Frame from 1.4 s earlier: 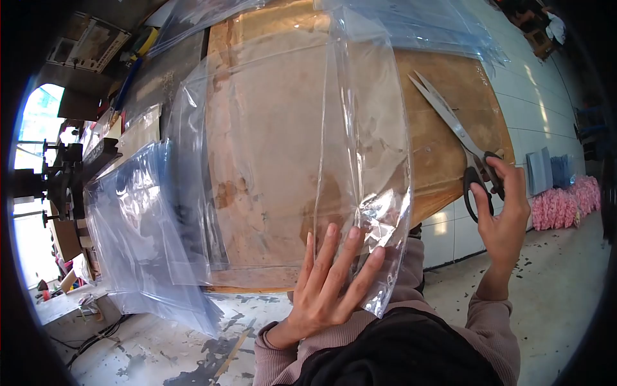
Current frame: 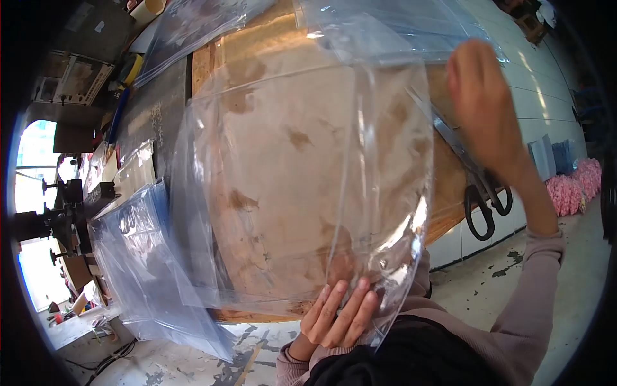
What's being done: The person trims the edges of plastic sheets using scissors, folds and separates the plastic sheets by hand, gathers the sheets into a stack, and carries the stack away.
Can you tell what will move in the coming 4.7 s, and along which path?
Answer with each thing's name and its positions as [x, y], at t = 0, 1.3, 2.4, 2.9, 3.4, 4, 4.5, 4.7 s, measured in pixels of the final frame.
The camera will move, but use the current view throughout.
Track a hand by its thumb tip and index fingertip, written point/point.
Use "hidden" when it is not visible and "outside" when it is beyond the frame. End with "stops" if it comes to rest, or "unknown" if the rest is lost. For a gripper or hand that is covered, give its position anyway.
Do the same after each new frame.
black-handled scissors: [469, 166] [481, 228] [458, 270] [458, 262] [456, 256] [456, 251] stops
clear plastic sheet: [304, 183] [327, 213] hidden hidden hidden hidden hidden hidden
left hand: [365, 300]/[370, 285] [416, 326]/[417, 302] unknown
right hand: [459, 73]/[462, 68] [437, 267]/[458, 221] [453, 314]/[437, 266] [447, 311]/[440, 262] [443, 310]/[439, 261] [444, 307]/[439, 251] [447, 305]/[439, 244] [445, 306]/[440, 242]

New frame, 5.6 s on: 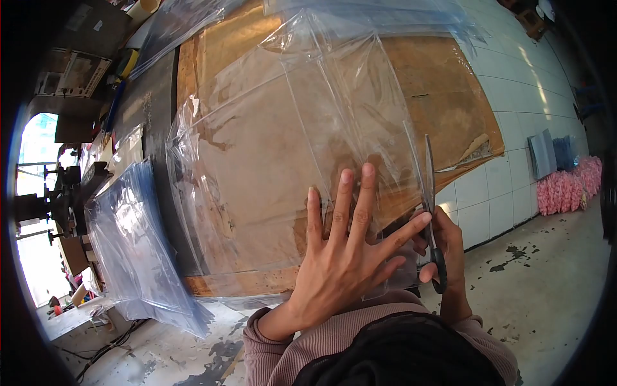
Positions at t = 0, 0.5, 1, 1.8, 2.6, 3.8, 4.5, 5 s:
black-handled scissors: [432, 216] [431, 211] [432, 203] [431, 202] [475, 122] [453, 100] [453, 100] [467, 159]
right hand: [418, 281]/[417, 214] [418, 277]/[417, 209] [419, 271]/[417, 207] [419, 267]/[416, 203] [488, 167]/[509, 136] [428, 198]/[428, 191] [476, 116]/[476, 80] [471, 215]/[487, 157]

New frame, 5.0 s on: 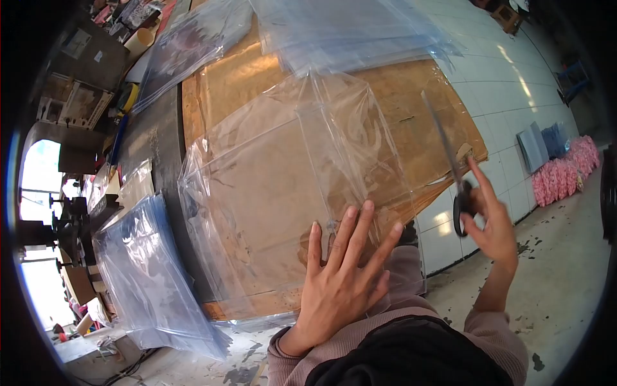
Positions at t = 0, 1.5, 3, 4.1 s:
black-handled scissors: [454, 169] [418, 221] [417, 208] [411, 201]
right hand: [464, 218]/[471, 164] [410, 268]/[406, 229] [408, 260]/[402, 219] [402, 255]/[400, 215]

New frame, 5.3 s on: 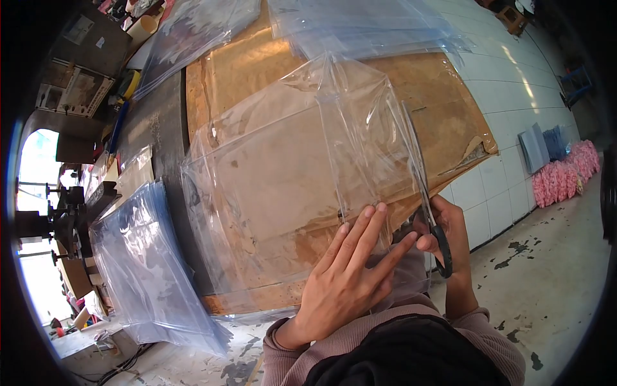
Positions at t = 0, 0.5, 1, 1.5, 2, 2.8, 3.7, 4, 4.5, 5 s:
black-handled scissors: [425, 195] [493, 176] [443, 107] [441, 113] stops
clear plastic sheet: [301, 187] [289, 209] [283, 211] [271, 210] [270, 214] [271, 229] [293, 206] [318, 174] [307, 206] [309, 211]
left hand: [383, 269]/[410, 231] [359, 288]/[383, 250] [354, 292]/[373, 250] [352, 293]/[374, 252] [349, 287]/[375, 252] [319, 250]/[285, 211] [397, 290]/[402, 256] [325, 316]/[305, 302] [285, 323]/[276, 315] [302, 332]/[269, 313]
right hand: [414, 247]/[411, 206] [471, 206]/[492, 169] [440, 167]/[445, 126] [396, 210]/[390, 192] [401, 189]/[394, 182] [360, 330]/[379, 288] [426, 261]/[431, 258] [465, 226]/[466, 227] [466, 219]/[467, 214] [456, 214]/[449, 210]

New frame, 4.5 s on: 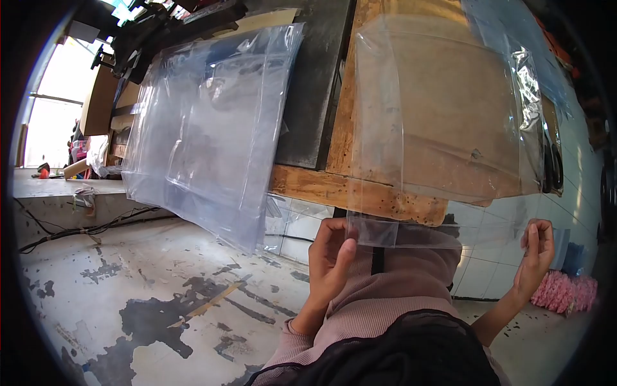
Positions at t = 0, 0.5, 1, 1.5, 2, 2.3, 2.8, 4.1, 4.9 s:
clear plastic sheet: [443, 135] [447, 138] [496, 71] [508, 21] hidden hidden hidden hidden hidden
stack of bluish plastic sheets: [521, 48] [521, 48] [521, 48] [521, 48] [521, 48] [521, 48] [503, 26] [514, 32] [512, 32]
left hand: [354, 241]/[347, 228] [363, 261]/[344, 221] [407, 219]/[391, 160] [370, 147]/[368, 116] [364, 141]/[360, 109] [360, 138]/[356, 107] [481, 44]/[467, 14] outside [493, 3]/[490, 2]
right hand: [533, 225]/[533, 223] [533, 213]/[526, 211] unknown

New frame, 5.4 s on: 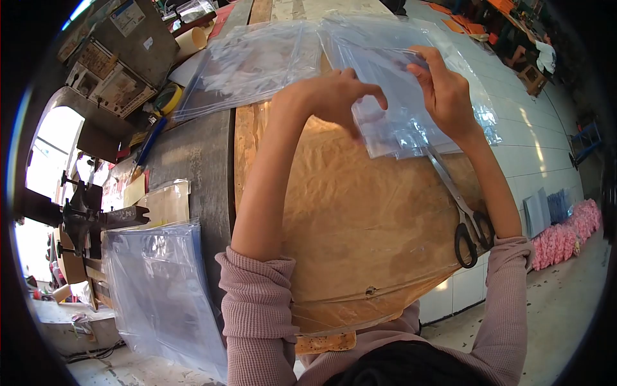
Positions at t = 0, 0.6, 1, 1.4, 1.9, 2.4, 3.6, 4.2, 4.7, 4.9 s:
stack of bluish plastic sheets: [407, 82] [413, 79] [409, 85] [411, 78] [415, 72] [411, 75] [407, 74] [414, 66] [405, 68] [407, 68]
left hand: [357, 139]/[379, 105] [384, 63]/[372, 43] [366, 123]/[351, 90] [388, 76]/[367, 60] [406, 142]/[405, 119] [398, 59]/[391, 51] [359, 88]/[358, 86] [383, 135]/[397, 112] [372, 60]/[369, 55] [381, 68]/[372, 50]
right hand: [408, 67]/[413, 52] [412, 61]/[420, 36] [413, 86]/[405, 64] [392, 78]/[401, 61] [429, 57]/[436, 41] [405, 67]/[417, 44] [388, 97]/[382, 66] [431, 51]/[444, 34] [398, 77]/[406, 47] [398, 71]/[414, 45]

